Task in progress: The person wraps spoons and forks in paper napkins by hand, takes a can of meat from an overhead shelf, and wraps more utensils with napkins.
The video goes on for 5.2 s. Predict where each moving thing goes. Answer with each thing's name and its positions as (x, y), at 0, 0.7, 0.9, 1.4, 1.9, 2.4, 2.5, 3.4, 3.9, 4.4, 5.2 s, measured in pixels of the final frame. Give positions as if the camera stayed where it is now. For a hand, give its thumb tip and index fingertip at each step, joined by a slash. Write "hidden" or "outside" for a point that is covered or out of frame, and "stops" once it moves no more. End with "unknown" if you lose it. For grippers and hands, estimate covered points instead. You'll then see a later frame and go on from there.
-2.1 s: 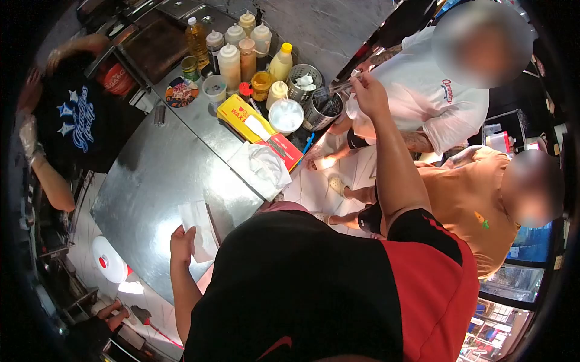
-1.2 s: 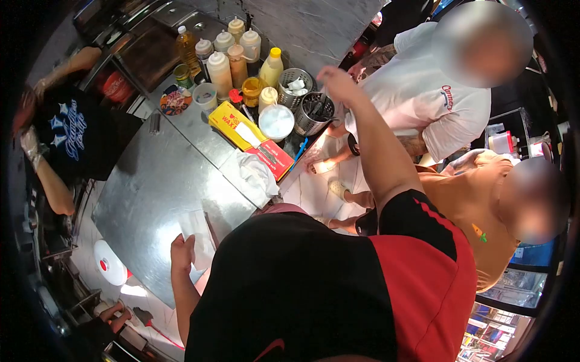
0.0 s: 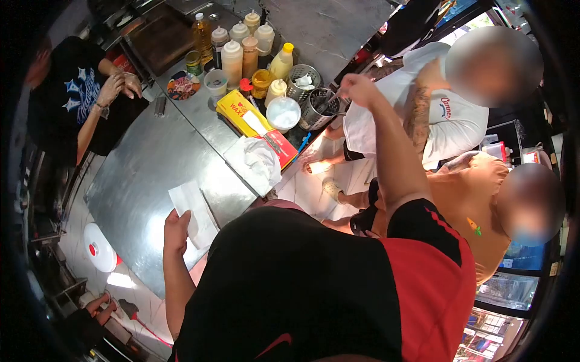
white paper napkin: (194, 214) (194, 227) (196, 224) (196, 214) (192, 214) (191, 221) (194, 220) (194, 218) (190, 214) (189, 213) (186, 218)
metal utensil: (331, 98) (333, 88) (334, 85) (336, 78) (327, 101) (326, 100) (326, 99) (325, 98) (334, 87) (323, 96) (321, 94)
left hand: (189, 211)/(191, 205) (188, 226)/(189, 220) (191, 223)/(192, 217) (190, 213)/(191, 205) (187, 212)/(188, 205) (187, 220)/(189, 213) (188, 218)/(189, 212) (188, 217)/(189, 210) (184, 212)/(185, 205) (183, 212)/(185, 206) (180, 216)/(182, 209)
right hand: (339, 89)/(344, 92) (315, 101)/(316, 97) (314, 100)/(315, 96) (347, 72)/(349, 72) (328, 94)/(329, 99) (319, 104)/(322, 97) (318, 103)/(321, 97) (327, 98)/(327, 94) (344, 80)/(343, 78) (327, 98)/(325, 93) (323, 91)/(326, 88)

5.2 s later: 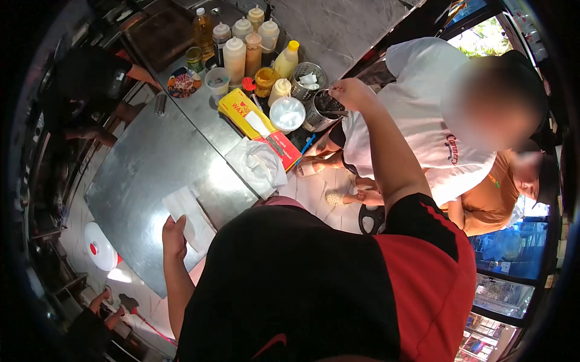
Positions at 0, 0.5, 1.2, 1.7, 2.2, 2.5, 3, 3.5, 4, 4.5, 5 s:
white paper napkin: (188, 218) (183, 216) (181, 221) (181, 221) (178, 223) (176, 224) (174, 224) (176, 222) (176, 221) (178, 226) (180, 229)
metal utensil: (329, 96) (330, 88) hidden hidden (318, 100) (324, 96) (340, 88) (327, 102) (336, 93) (337, 103) hidden
left hand: (183, 217)/(185, 209) (175, 214)/(179, 207) (175, 219)/(177, 212) (174, 220)/(176, 213) (170, 222)/(172, 214) (169, 223)/(171, 216) (167, 222)/(169, 215) (170, 221)/(172, 214) (170, 218)/(172, 210) (170, 226)/(172, 220) (173, 228)/(176, 222)
right hand: (332, 93)/(334, 90) (338, 79)/(340, 84) (317, 100)/(320, 97) (320, 102)/(321, 101) (319, 94)/(323, 93) (325, 90)/(329, 89) (355, 81)/(358, 79) (336, 97)/(338, 100) (357, 67)/(344, 69) (341, 111)/(341, 109) (346, 111)/(344, 115)

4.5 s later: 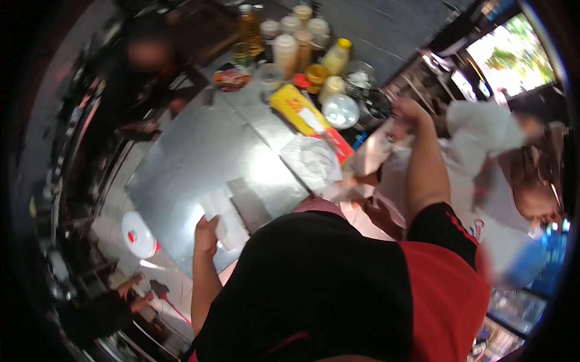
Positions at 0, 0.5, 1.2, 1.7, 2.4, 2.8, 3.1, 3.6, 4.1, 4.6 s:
white paper napkin: (225, 217) (227, 220) (228, 223) (223, 238) (218, 239) (216, 236) (218, 234) (225, 229) (225, 219) (220, 222)
perforated steel holder of bare cutlery: (372, 109) (377, 106) (322, 136) (260, 191) (252, 189) stops
napkin-wrapped spoon and fork: (316, 125) (316, 125) (316, 125) (316, 125) (310, 120) (309, 123) (318, 96) (385, 88) (382, 78) (365, 72)
left hand: (217, 217)/(218, 211) (220, 218)/(223, 213) (221, 221)/(223, 215) (217, 238)/(219, 231) (213, 237)/(214, 231) (213, 236)/(214, 229) (211, 234)/(211, 226) (220, 227)/(219, 221) (222, 219)/(222, 212) (218, 223)/(216, 218)
right hand: (391, 108)/(391, 107) (395, 108)/(394, 112) (364, 119)/(359, 117) (275, 187)/(281, 188) (312, 127)/(316, 122) (309, 128)/(314, 125) (314, 104)/(318, 100) (381, 75)/(379, 77) (370, 76)/(375, 82) (364, 65)/(361, 68)

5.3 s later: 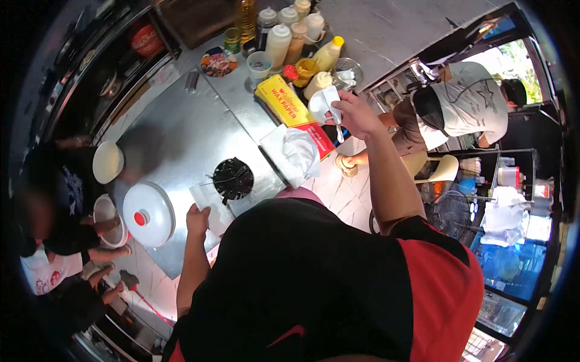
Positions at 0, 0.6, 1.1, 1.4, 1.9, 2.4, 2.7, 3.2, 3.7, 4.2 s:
white paper napkin: (211, 207) (221, 219) (243, 226) (244, 224) (247, 227) (251, 232) (250, 222) (254, 229) stops
perforated steel holder of wrapped cutlery: (346, 75) (346, 75) (346, 75) (346, 75) (346, 75) (346, 75) (346, 75) (346, 75) (363, 107) (362, 110)
napkin-wrapped spoon and fork: (333, 106) (369, 78) (366, 110) (376, 102) (384, 62) (372, 76) (371, 83) (359, 90) (377, 88) (376, 90)
left hand: (208, 208)/(207, 203) (213, 217)/(210, 213) (237, 225)/(231, 218) (239, 221)/(233, 222) (244, 226)/(241, 221) (249, 232)/(244, 228) (248, 222)/(243, 217) (252, 229)/(248, 226) stops
right hand: (333, 102)/(326, 96) (370, 84)/(364, 77) (371, 114)/(364, 107) (382, 106)/(377, 100) (386, 70)/(378, 65) (370, 82)/(364, 76) (372, 87)/(367, 82) (359, 95)/(354, 90) (377, 91)/(372, 88) (377, 94)/(371, 89)

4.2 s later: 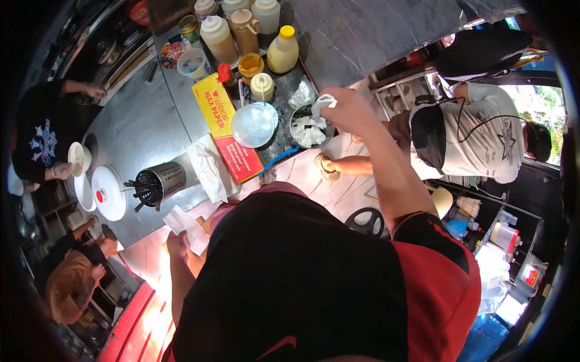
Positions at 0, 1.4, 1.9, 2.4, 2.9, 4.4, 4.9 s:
white paper napkin: (187, 230) (186, 229) (189, 227) (179, 234) (213, 153) (205, 178) (205, 171)
napkin-wrapped spoon and fork: (322, 106) (305, 130) (303, 130) (332, 101) (294, 128) (227, 179) (224, 183)
left hand: (184, 230)/(183, 225) (184, 230)/(183, 225) (185, 228)/(184, 222) (175, 238)/(174, 224) (209, 162)/(203, 150) (218, 205)/(223, 194) (223, 206)/(226, 195)
right hand: (324, 112)/(320, 102) (314, 130)/(303, 124) (312, 136)/(303, 128) (334, 106)/(332, 98) (296, 137)/(293, 126) (222, 182)/(215, 169) (225, 187)/(217, 170)

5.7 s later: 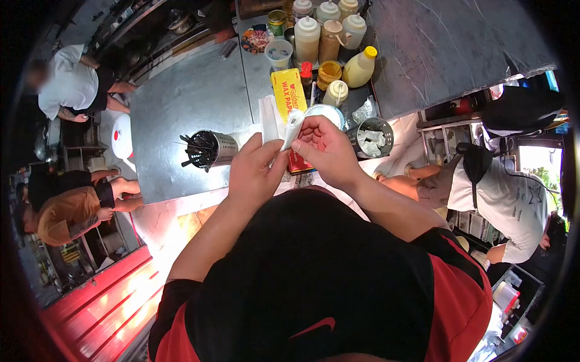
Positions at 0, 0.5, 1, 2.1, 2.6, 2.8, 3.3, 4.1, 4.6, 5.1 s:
white paper napkin: (271, 125) (274, 130) (280, 139) (258, 156) (270, 152) (267, 151) (265, 153) (250, 146) (250, 171) (255, 178)
napkin-wrapped spoon and fork: (293, 129) (304, 140) hidden (264, 182) (277, 179) (352, 143) (361, 139) (316, 143) (265, 162) (281, 167)
left hand: (287, 155)/(284, 143) (286, 167)/(281, 147) (281, 181)/(279, 165) (256, 185)/(255, 182) (259, 176)/(262, 177) (258, 167)/(263, 168) (261, 165)/(266, 166) (251, 158)/(246, 153) (251, 165)/(253, 167) (254, 173)/(253, 177)
right hand: (294, 143)/(295, 130) (301, 147)/(297, 140) (291, 182)/(286, 173) (292, 184)/(285, 171) (308, 185)/(303, 175) (376, 156)/(375, 149) (371, 148)/(372, 141) (338, 153)/(336, 146) (289, 167)/(286, 158) (310, 172)/(306, 156)

